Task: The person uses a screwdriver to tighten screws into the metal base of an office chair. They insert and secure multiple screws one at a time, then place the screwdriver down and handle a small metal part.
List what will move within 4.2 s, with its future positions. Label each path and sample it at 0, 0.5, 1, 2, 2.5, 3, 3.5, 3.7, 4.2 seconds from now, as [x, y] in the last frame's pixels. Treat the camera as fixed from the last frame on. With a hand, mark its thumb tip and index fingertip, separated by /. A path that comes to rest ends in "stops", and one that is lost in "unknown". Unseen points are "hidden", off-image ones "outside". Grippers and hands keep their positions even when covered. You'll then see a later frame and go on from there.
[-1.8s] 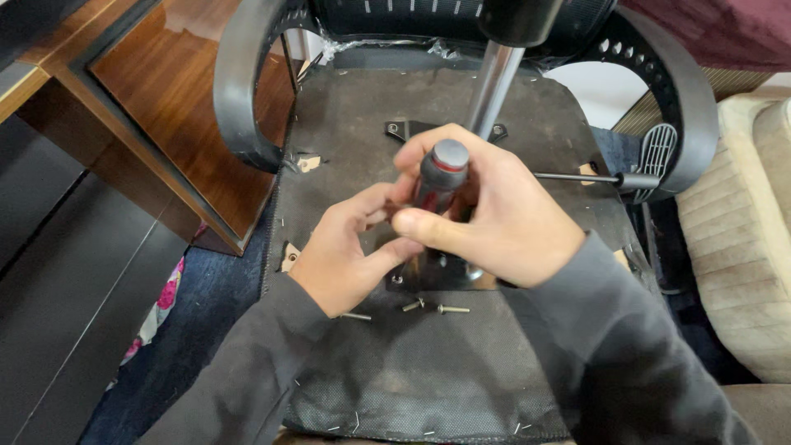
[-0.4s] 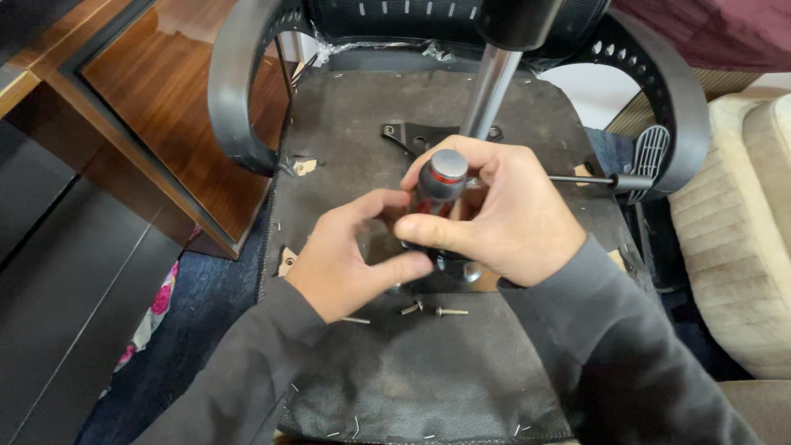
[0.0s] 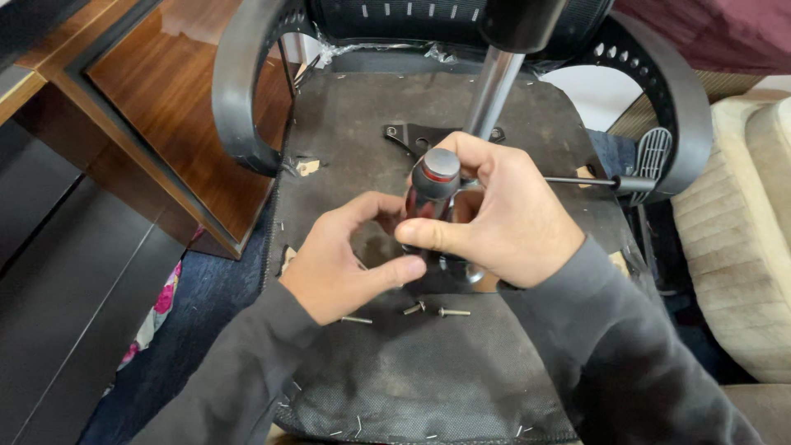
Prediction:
left hand: [415, 267]/[412, 217] [417, 257]/[413, 203] [414, 247]/[418, 207] [416, 257]/[412, 205] [412, 249]/[415, 204] [420, 264]/[412, 208] [413, 261]/[406, 220] [411, 248]/[408, 205] [421, 264]/[415, 214]
right hand: [404, 236]/[411, 190] [403, 236]/[411, 185] [409, 233]/[406, 172] [406, 234]/[413, 180] [415, 224]/[406, 171] [406, 233]/[404, 187] [404, 238]/[413, 188] [415, 238]/[405, 177] [418, 226]/[410, 182]

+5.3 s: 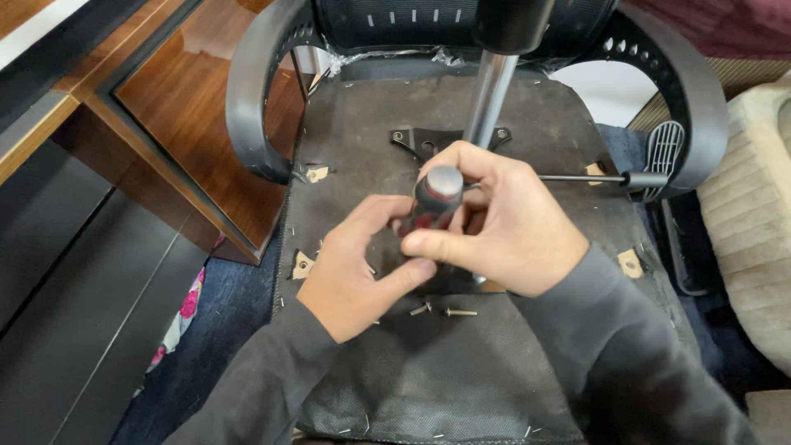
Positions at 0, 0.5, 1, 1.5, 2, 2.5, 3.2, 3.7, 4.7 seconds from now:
black and red screwdriver: [430, 214] [426, 216] [435, 216] [428, 196] [431, 200] [432, 215] [442, 216] [427, 219] [424, 207]
left hand: [424, 264]/[415, 211] [417, 276]/[411, 221] [421, 263]/[417, 208] [424, 245]/[421, 204] [421, 248]/[426, 201] [426, 262]/[419, 224] [429, 274]/[427, 214] [410, 265]/[416, 234] [421, 268]/[415, 215]
right hand: [412, 241]/[418, 197] [407, 241]/[414, 194] [405, 247]/[409, 183] [421, 231]/[415, 166] [427, 225]/[414, 173] [418, 246]/[427, 191] [419, 246]/[424, 206] [414, 250]/[412, 195] [408, 237]/[418, 181]

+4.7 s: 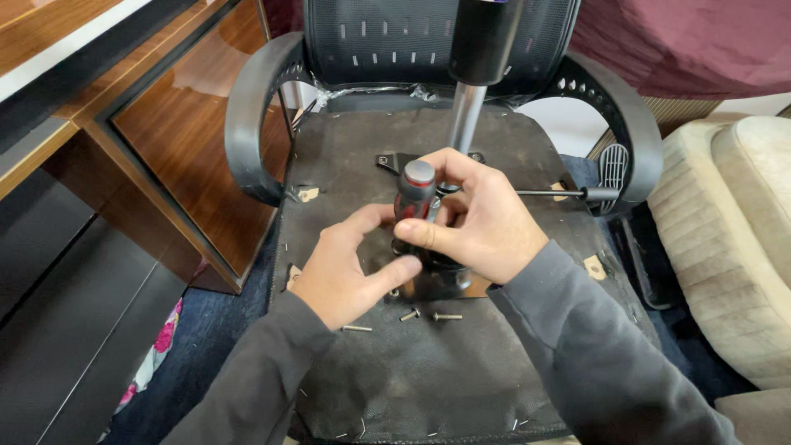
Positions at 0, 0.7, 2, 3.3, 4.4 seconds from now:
black and red screwdriver: [412, 208] [417, 206] [412, 207] [424, 221] [423, 218]
left hand: [410, 263]/[404, 217] [416, 258]/[404, 208] [398, 258]/[406, 221] [410, 270]/[410, 237] [409, 264]/[415, 225]
right hand: [399, 231]/[406, 185] [399, 225]/[415, 189] [402, 227]/[407, 161] [395, 247]/[411, 200] [404, 236]/[400, 187]

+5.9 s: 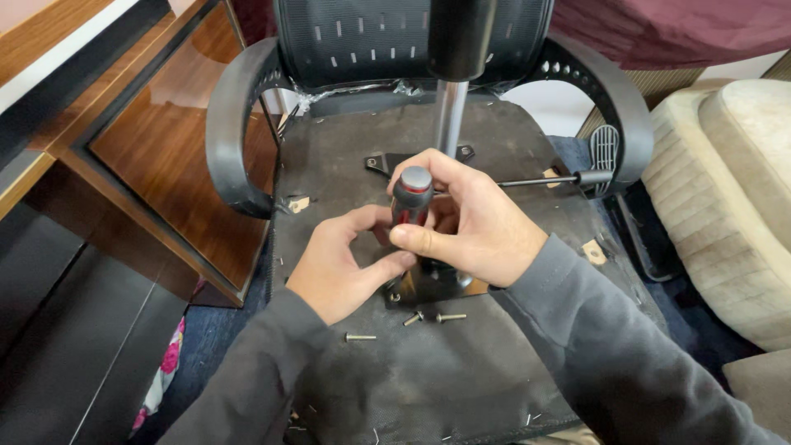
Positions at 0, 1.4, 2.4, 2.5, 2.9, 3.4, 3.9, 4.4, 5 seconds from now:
left hand: [405, 260]/[404, 227] [405, 261]/[403, 226] [402, 259]/[400, 225] [405, 266]/[406, 222] [408, 270]/[416, 235] [408, 275]/[407, 237] [406, 267]/[407, 227] [409, 261]/[417, 216] [416, 270]/[413, 231]
right hand: [395, 239]/[393, 188] [412, 230]/[399, 173] [406, 239]/[387, 179] [403, 238]/[390, 187] [403, 254]/[392, 202] [399, 255]/[401, 203] [403, 244]/[391, 186] [405, 235]/[394, 187] [399, 246]/[399, 196]

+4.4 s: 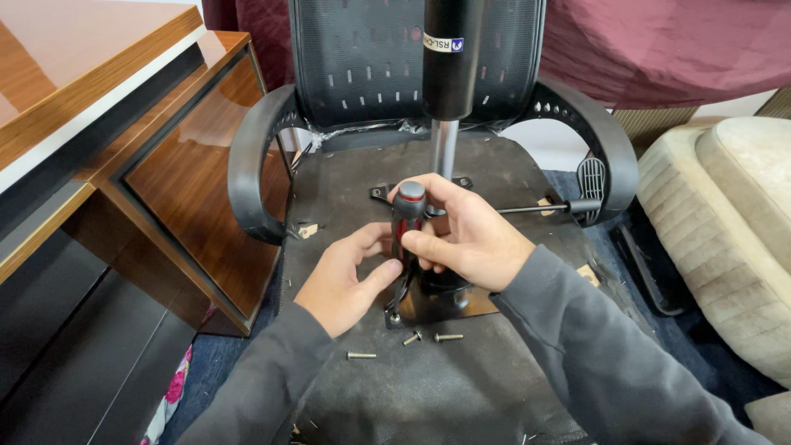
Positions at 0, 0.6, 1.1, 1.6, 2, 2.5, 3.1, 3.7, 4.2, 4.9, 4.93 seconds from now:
left hand: [405, 270]/[413, 232] [413, 280]/[409, 246] [406, 272]/[407, 236] [408, 277]/[404, 250] [410, 273]/[409, 238] [406, 264]/[399, 233] [400, 273]/[399, 243] stops

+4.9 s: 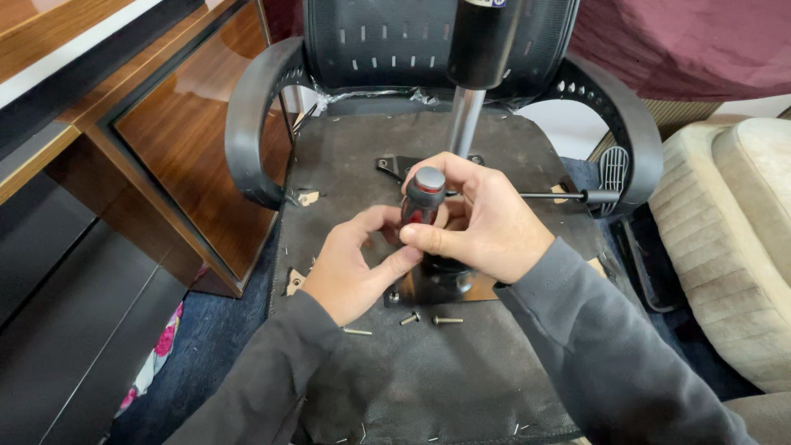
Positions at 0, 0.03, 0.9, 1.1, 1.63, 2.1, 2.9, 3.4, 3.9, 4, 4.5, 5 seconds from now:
black and red screwdriver: [418, 214] [418, 214] [423, 209] [424, 210] [424, 206] [425, 209] [426, 213] [420, 208] [420, 216] [426, 218] [424, 214] [486, 221]
left hand: [415, 253]/[414, 223] [414, 249]/[414, 220] [404, 226]/[418, 217] [416, 245]/[414, 217] [412, 236]/[414, 212] [420, 243]/[419, 214] [418, 249]/[412, 216] [409, 238]/[412, 198] [419, 258]/[417, 219] [413, 250]/[410, 213] [395, 240]/[409, 214] [317, 277]/[328, 259]
right hand: [408, 234]/[405, 188] [409, 233]/[404, 187] [411, 226]/[410, 179] [405, 228]/[416, 183] [410, 227]/[407, 186] [407, 228]/[411, 197] [405, 232]/[411, 188] [413, 229]/[407, 181] [406, 236]/[413, 194] [408, 237]/[413, 194] [404, 228]/[410, 202] [497, 163]/[501, 157]

